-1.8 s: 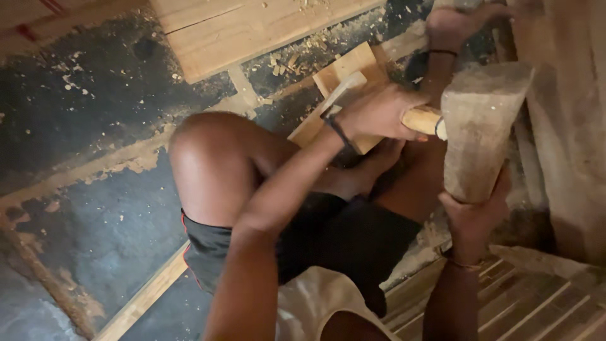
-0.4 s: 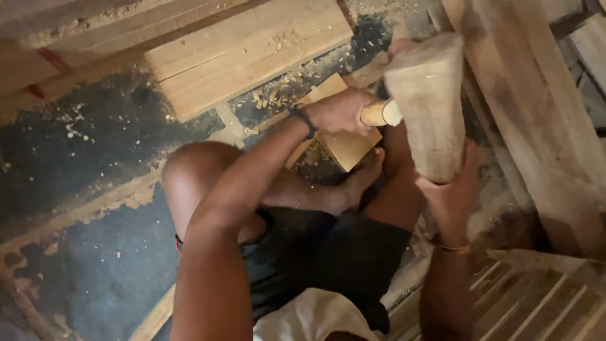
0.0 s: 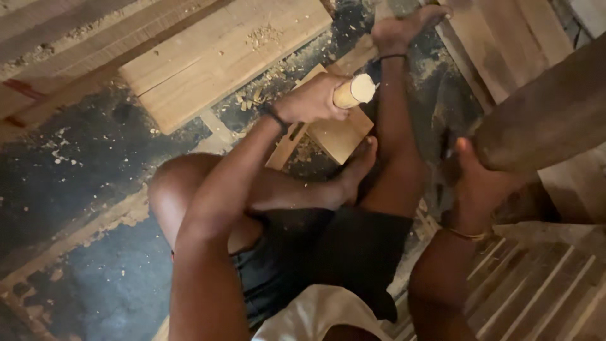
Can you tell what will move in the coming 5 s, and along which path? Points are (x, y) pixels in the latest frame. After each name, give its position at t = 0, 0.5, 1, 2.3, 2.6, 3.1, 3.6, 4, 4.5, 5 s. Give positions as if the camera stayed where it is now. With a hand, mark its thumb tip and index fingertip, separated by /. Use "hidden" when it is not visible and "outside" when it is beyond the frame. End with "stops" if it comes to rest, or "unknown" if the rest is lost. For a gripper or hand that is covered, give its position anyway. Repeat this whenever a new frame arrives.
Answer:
wooden mallet: (540, 118) (415, 95) (377, 84) (523, 125) (536, 147) (537, 141) (433, 92) (439, 84) (479, 84) (409, 89)
wooden-handled chisel: (345, 95) (337, 94) (332, 96) (355, 105) (360, 106) (362, 100) (350, 96) (356, 94) (353, 93) (355, 115)
left hand: (345, 119)/(353, 95) (343, 117)/(349, 96) (340, 113)/(348, 91) (363, 122)/(370, 105) (359, 126)/(366, 102) (360, 120)/(365, 98) (353, 116)/(355, 95) (356, 114)/(360, 91) (353, 115)/(359, 89) (358, 132)/(363, 113)
right hand: (462, 149)/(527, 143) (424, 160)/(472, 110) (408, 142)/(438, 87) (484, 138)/(533, 124) (502, 144)/(525, 141) (492, 150)/(538, 135) (424, 149)/(472, 107) (422, 143)/(464, 99) (435, 137)/(500, 105) (382, 148)/(400, 125)

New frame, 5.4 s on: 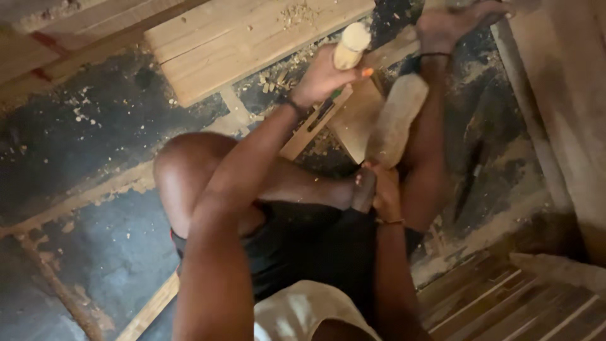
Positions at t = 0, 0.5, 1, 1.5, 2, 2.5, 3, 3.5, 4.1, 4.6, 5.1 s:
wooden mallet: (393, 128) (388, 121) (383, 135) (393, 96) (393, 93) (392, 91) (384, 140) (392, 90) (380, 139) (381, 138) (402, 141)
wooden-handled chisel: (346, 57) (321, 36) (362, 104) (377, 134) (381, 129) (380, 129) (380, 121) (379, 133) (388, 116) (390, 111) (387, 115)
left hand: (368, 74)/(362, 65) (347, 47)/(342, 34) (375, 126)/(384, 94) (379, 153)/(387, 131) (379, 148)/(384, 127) (377, 145)/(384, 127) (374, 143)/(389, 119) (373, 155)/(390, 130) (383, 139)/(397, 109) (386, 135)/(402, 102) (385, 134)/(398, 110)
right hand: (370, 165)/(369, 161) (366, 157)/(363, 158) (369, 157)/(364, 157) (370, 152)/(367, 150) (369, 151)/(366, 150) (369, 151)/(367, 150) (369, 151)/(365, 153) (371, 149)/(366, 153) (371, 150)/(368, 153) (371, 149)/(367, 155) (377, 167)/(386, 157)

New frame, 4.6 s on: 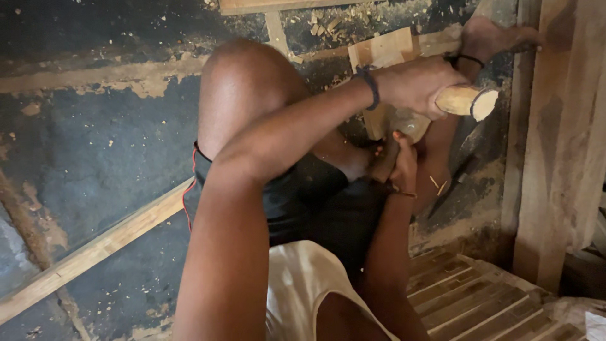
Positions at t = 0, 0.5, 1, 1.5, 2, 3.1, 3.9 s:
wooden mallet: (409, 125) (440, 134) (555, 214) (556, 191) (477, 115) (573, 178) (533, 224)
wooden-handled chisel: (454, 100) (450, 104) (443, 106) (435, 95) (415, 94) (411, 71) (432, 73)
left hand: (442, 123)/(469, 95) (443, 122)/(463, 102) (431, 125)/(458, 98) (432, 117)/(449, 95) (423, 112)/(431, 89) (415, 95)/(417, 77) (436, 99)/(448, 75)
right hand: (397, 133)/(389, 138) (408, 152)/(418, 144) (499, 188)/(542, 204) (486, 187)/(546, 199) (461, 176)/(522, 156) (505, 179)/(551, 183) (511, 203)/(534, 210)

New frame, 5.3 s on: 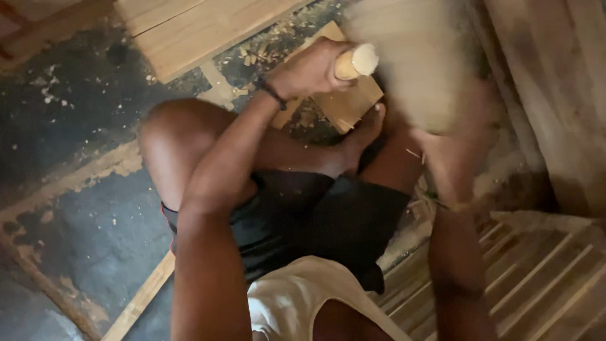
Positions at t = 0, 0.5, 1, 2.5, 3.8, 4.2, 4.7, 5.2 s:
wooden mallet: (417, 66) (540, 75) (402, 58) (481, 80) (534, 124) (460, 81) (517, 73) (529, 65)
wooden-handled chisel: (347, 65) (342, 64) (339, 63) (322, 41) (348, 64) (346, 66) (342, 53) (340, 54)
left hand: (357, 88)/(363, 58) (349, 84)/(354, 60) (350, 84)/(351, 58) (337, 59)/(335, 38) (357, 81)/(364, 47) (359, 81)/(367, 49) (350, 71)/(357, 35) (350, 72)/(352, 45)
right hand: (415, 126)/(468, 84) (456, 116)/(541, 68) (424, 112)/(476, 61) (424, 138)/(451, 123) (469, 138)/(541, 133) (404, 123)/(471, 88) (441, 115)/(514, 103) (457, 115)/(542, 89)

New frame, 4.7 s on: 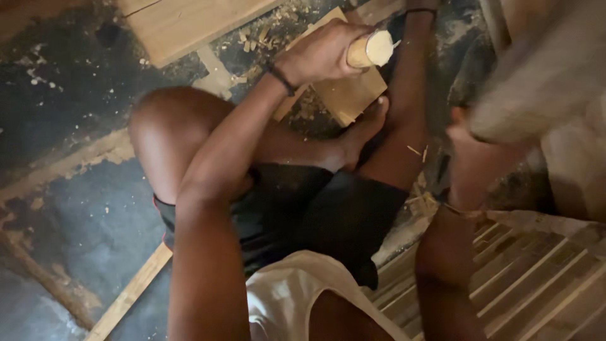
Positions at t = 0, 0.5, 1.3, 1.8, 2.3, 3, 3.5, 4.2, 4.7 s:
wooden mallet: (540, 85) (555, 78) (403, 56) (397, 52) (409, 56) (379, 77) (382, 72) (383, 52) (525, 66)
wooden-handled chisel: (361, 53) (358, 54) (358, 62) (351, 63) (344, 29) outside (345, 40) (356, 66) (367, 65)
left hand: (368, 72)/(378, 36) (368, 74)/(371, 46) (364, 74)/(370, 44) (360, 81)/(366, 49) (358, 50)/(355, 35) (345, 17)/outside (368, 65)/(364, 27) (367, 87)/(371, 54) (371, 83)/(378, 59)
right hand: (456, 123)/(534, 116) (475, 125)/(566, 104) (422, 118)/(477, 71) (410, 114)/(464, 62) (378, 117)/(389, 104) (363, 125)/(379, 114) (363, 120)/(378, 114) (360, 114)/(378, 104) (461, 116)/(529, 100)

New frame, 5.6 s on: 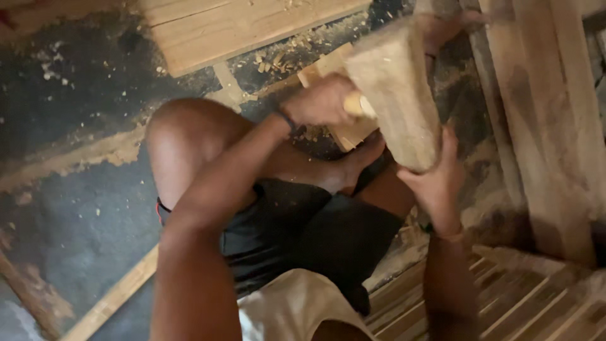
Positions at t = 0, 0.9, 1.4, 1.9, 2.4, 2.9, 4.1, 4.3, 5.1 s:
wooden mallet: (398, 99) (386, 108) stops
wooden-handled chisel: (354, 104) (339, 56) (347, 31) (366, 155) (411, 138) (399, 155) (404, 150) (422, 158) (419, 146)
long wooden strip with a slot: (142, 272) (142, 272) (142, 272) (142, 272) (117, 283) (116, 283) (121, 244) (127, 251) (128, 267)
left hand: (362, 127)/(372, 104) (366, 70)/(355, 62) (382, 45)/(369, 15) (358, 182)/(365, 126) (170, 233)/(160, 220) (169, 203)/(160, 189) (173, 193)/(169, 190) (176, 204)/(173, 200) (178, 225)/(171, 226)
right hand: (400, 164)/(446, 124) (367, 140)/(362, 141) (366, 138)/(396, 127) (339, 165)/(350, 155) (359, 162)/(363, 165) (356, 178)/(358, 181) (363, 176)/(363, 181) (378, 178)/(378, 186) (382, 171)/(377, 174)

